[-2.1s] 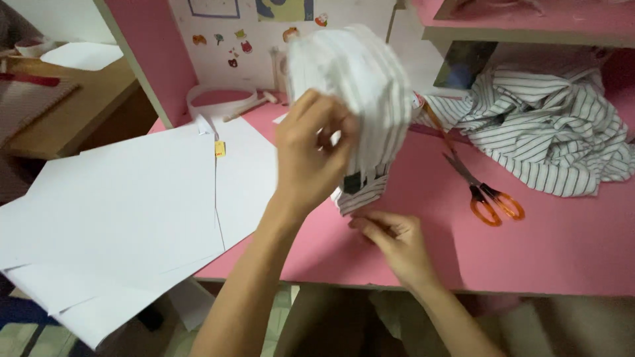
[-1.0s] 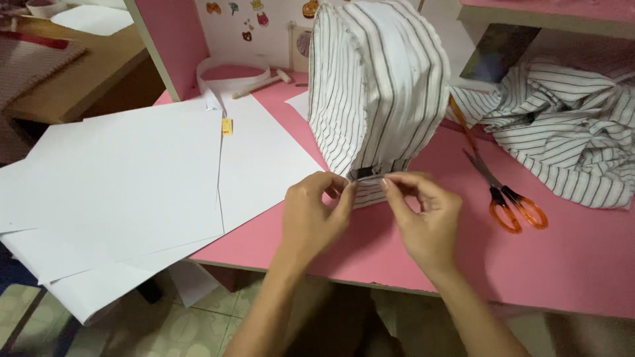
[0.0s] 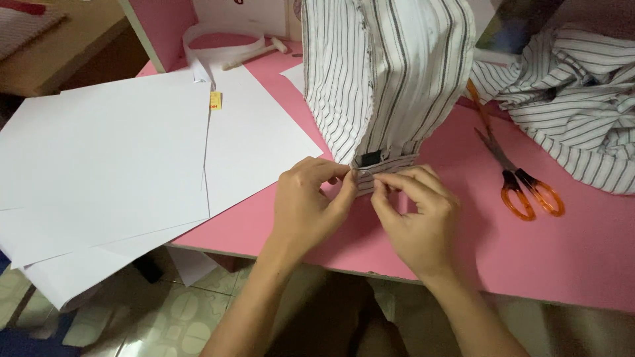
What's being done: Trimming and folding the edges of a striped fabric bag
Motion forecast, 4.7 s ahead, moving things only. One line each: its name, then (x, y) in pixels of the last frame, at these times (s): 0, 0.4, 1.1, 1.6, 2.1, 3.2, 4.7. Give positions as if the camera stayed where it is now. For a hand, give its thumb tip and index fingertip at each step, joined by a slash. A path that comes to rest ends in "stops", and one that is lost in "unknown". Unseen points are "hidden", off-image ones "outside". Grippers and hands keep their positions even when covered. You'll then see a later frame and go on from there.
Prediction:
striped fabric bag: (385, 77) (383, 75) (384, 77) (383, 70) (376, 75) (329, 72) (383, 75)
left hand: (347, 176)/(351, 179) (348, 174)/(351, 179) (357, 182)/(361, 180) (352, 171)/(356, 164) (339, 177)/(337, 181) (351, 180)/(353, 197) (340, 188)/(349, 176)
right hand: (381, 185)/(377, 182) (382, 184)/(378, 183) (375, 186)/(369, 184) (366, 204)/(367, 183) (353, 204)/(359, 179) (371, 188)/(387, 168) (369, 188)/(365, 186)

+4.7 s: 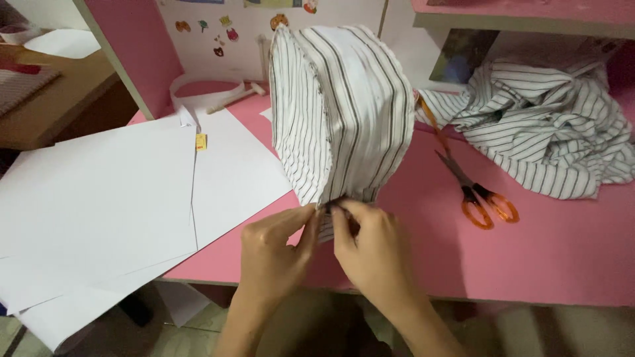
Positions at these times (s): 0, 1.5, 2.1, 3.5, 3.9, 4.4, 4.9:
sewing needle with white thread: hidden (375, 210) (357, 208) hidden hidden hidden hidden
left hand: (311, 220)/(317, 209) (311, 227)/(318, 221) (313, 222)/(311, 222) (332, 237)/(340, 235) (331, 236)/(340, 238) (331, 237)/(340, 240) (329, 229)/(326, 243)
right hand: (338, 218)/(336, 216) (378, 213)/(378, 206) (365, 215)/(362, 204) (367, 226)/(350, 211) (366, 227)/(347, 211) (362, 231)/(345, 210) (351, 228)/(345, 221)

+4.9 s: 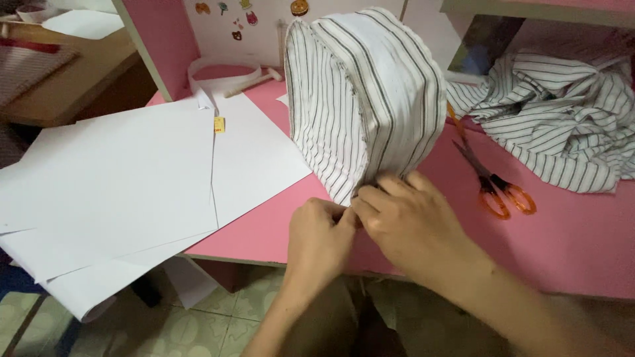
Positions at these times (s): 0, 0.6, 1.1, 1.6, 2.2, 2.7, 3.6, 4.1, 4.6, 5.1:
striped fabric bag: (363, 103) (363, 107) (358, 110) (358, 109) (363, 111) (363, 114) (354, 117) (358, 130) (356, 130) (353, 138)
sewing needle with white thread: hidden hidden hidden hidden hidden (367, 217) (410, 244) (416, 207) (388, 206) (371, 224)
left hand: (349, 214)/(345, 228) (344, 214)/(348, 203) (356, 219)/(355, 210) (351, 211)/(352, 209) (357, 217)/(359, 211) (360, 222)/(364, 219) (358, 217)/(354, 218) (362, 225)/(362, 220) (363, 216)/(362, 214) (359, 225)/(359, 220)
right hand: (372, 213)/(366, 207) (379, 203)/(372, 184) (381, 202)/(375, 191) (381, 207)/(376, 188) (412, 207)/(412, 197) (368, 224)/(367, 225) (412, 263)/(418, 265) (426, 201)/(427, 201) (396, 202)/(390, 204) (375, 233)/(374, 218)

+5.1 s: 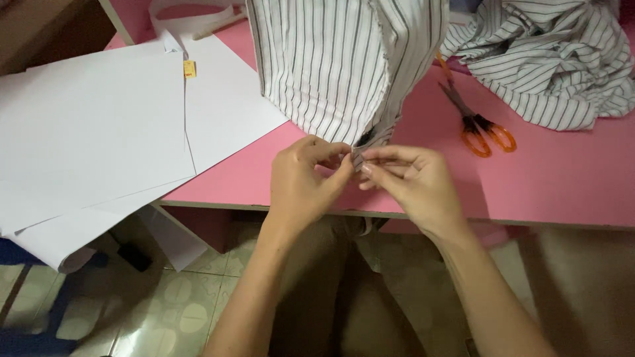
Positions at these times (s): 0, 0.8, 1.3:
left hand: (349, 161)/(349, 156) (351, 154)/(352, 147) (348, 155)/(349, 141)
right hand: (366, 169)/(365, 155) (374, 168)/(369, 158) (379, 164)/(372, 151)

